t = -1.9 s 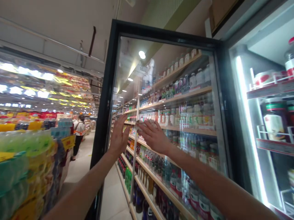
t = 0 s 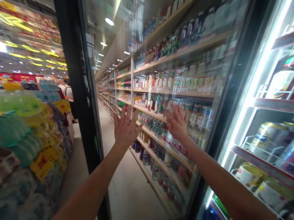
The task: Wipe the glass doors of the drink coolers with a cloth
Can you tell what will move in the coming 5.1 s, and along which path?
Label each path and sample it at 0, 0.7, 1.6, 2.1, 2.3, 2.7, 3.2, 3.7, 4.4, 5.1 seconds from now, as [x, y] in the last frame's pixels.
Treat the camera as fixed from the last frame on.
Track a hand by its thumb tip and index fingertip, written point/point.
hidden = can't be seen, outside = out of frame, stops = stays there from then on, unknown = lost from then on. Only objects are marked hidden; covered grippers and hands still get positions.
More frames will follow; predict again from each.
small pale wiping cloth: [171, 110] [166, 115] [207, 100] [178, 91] [208, 80] [205, 70] [161, 64] [142, 43] [141, 119] [183, 119]
right hand: [172, 119]/[170, 110] [171, 121]/[169, 112] [196, 101]/[199, 91] [184, 94]/[182, 84] [198, 82]/[201, 73] [193, 75]/[194, 65] [167, 73]/[163, 63] [141, 59]/[134, 48] [144, 127]/[137, 122] [175, 125]/[176, 115]

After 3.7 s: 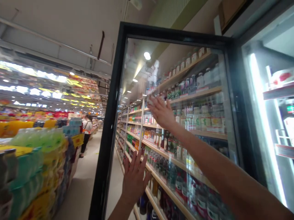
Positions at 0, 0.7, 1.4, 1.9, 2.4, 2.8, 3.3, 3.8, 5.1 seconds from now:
small pale wiping cloth: [153, 101] [151, 166] [198, 167] [190, 171] [222, 156] [219, 144] [184, 139] [209, 120] [171, 114]
left hand: [147, 170]/[147, 156] [128, 183]/[125, 169] [144, 186]/[145, 174] stops
right hand: [152, 111]/[147, 104] [155, 176]/[147, 169] [191, 176]/[190, 162] [194, 175]/[189, 163] [206, 160]/[206, 149] [207, 147]/[207, 136] [188, 145]/[184, 136] [205, 127]/[207, 119] [171, 126]/[168, 116]

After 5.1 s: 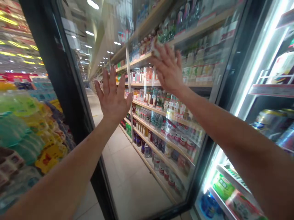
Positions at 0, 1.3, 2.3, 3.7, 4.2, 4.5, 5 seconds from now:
small pale wiping cloth: [157, 50] [152, 47] [105, 32] [133, 96] [164, 119] [163, 104] [151, 58]
left hand: [133, 95]/[124, 76] [156, 65]/[156, 45] [130, 74]/[137, 56] [143, 120]/[150, 109] [160, 122]/[167, 115] [157, 111]/[165, 101] [157, 86]/[162, 73]
right hand: [156, 69]/[152, 56] [171, 75]/[176, 55] [173, 76]/[176, 58] [174, 81]/[177, 63] unknown

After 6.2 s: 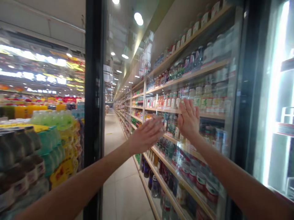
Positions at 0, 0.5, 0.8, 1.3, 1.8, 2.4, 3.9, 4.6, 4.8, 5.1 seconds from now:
small pale wiping cloth: [160, 125] [131, 130] [155, 146] [175, 129] [160, 99] [160, 93] [122, 122] [160, 117] [150, 107] [138, 98]
left hand: [152, 130]/[161, 120] [133, 148]/[140, 139] [148, 153]/[155, 146] [172, 146]/[180, 137] [167, 118]/[172, 107] [159, 109]/[162, 99] [140, 131]/[140, 120] [160, 128]/[164, 118] [156, 117]/[156, 105] [154, 111]/[154, 100]
right hand: [179, 116]/[180, 102] [178, 116]/[179, 103] [178, 116]/[178, 103] [185, 118]/[182, 106] [188, 118]/[186, 105] stops

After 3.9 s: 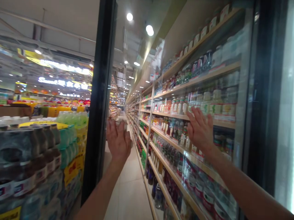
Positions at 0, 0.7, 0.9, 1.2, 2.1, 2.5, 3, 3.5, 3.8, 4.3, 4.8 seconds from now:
small pale wiping cloth: [120, 124] [158, 122] [148, 111] [138, 103] [132, 93] [136, 105] [155, 119] [214, 139] [171, 141] [173, 159] [201, 150]
left hand: [138, 135]/[137, 123] [158, 133]/[162, 122] [154, 121]/[154, 110] [152, 115]/[153, 104] [146, 107]/[145, 96] [149, 120]/[150, 109] [159, 135]/[153, 117] [143, 139]/[137, 125] unknown
right hand: [188, 124]/[187, 111] [188, 124]/[186, 111] [188, 124]/[186, 111] [189, 124]/[187, 111] [193, 124]/[189, 111] [193, 125]/[189, 112] [162, 126]/[160, 112] [205, 131]/[220, 124] [168, 152]/[168, 139] [174, 165]/[173, 152] [194, 153]/[199, 140]

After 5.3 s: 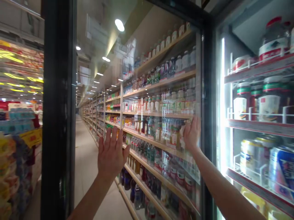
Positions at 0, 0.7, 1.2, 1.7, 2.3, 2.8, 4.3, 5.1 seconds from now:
small pale wiping cloth: [185, 131] [151, 121] [156, 105] [163, 100] [146, 101] [139, 118] [189, 150] [180, 133]
left hand: [128, 144]/[121, 130] [128, 144]/[121, 131] [128, 144]/[121, 130] [127, 144]/[121, 131] [113, 130]/[101, 114] [114, 130]/[103, 115] [128, 148]/[125, 133] [127, 147]/[125, 133]
right hand: [181, 127]/[186, 115] [158, 121]/[154, 109] [157, 110]/[154, 99] [159, 104]/[160, 93] [144, 102]/[145, 89] [144, 119]/[143, 106] [183, 151]/[187, 139] [176, 131]/[175, 120]

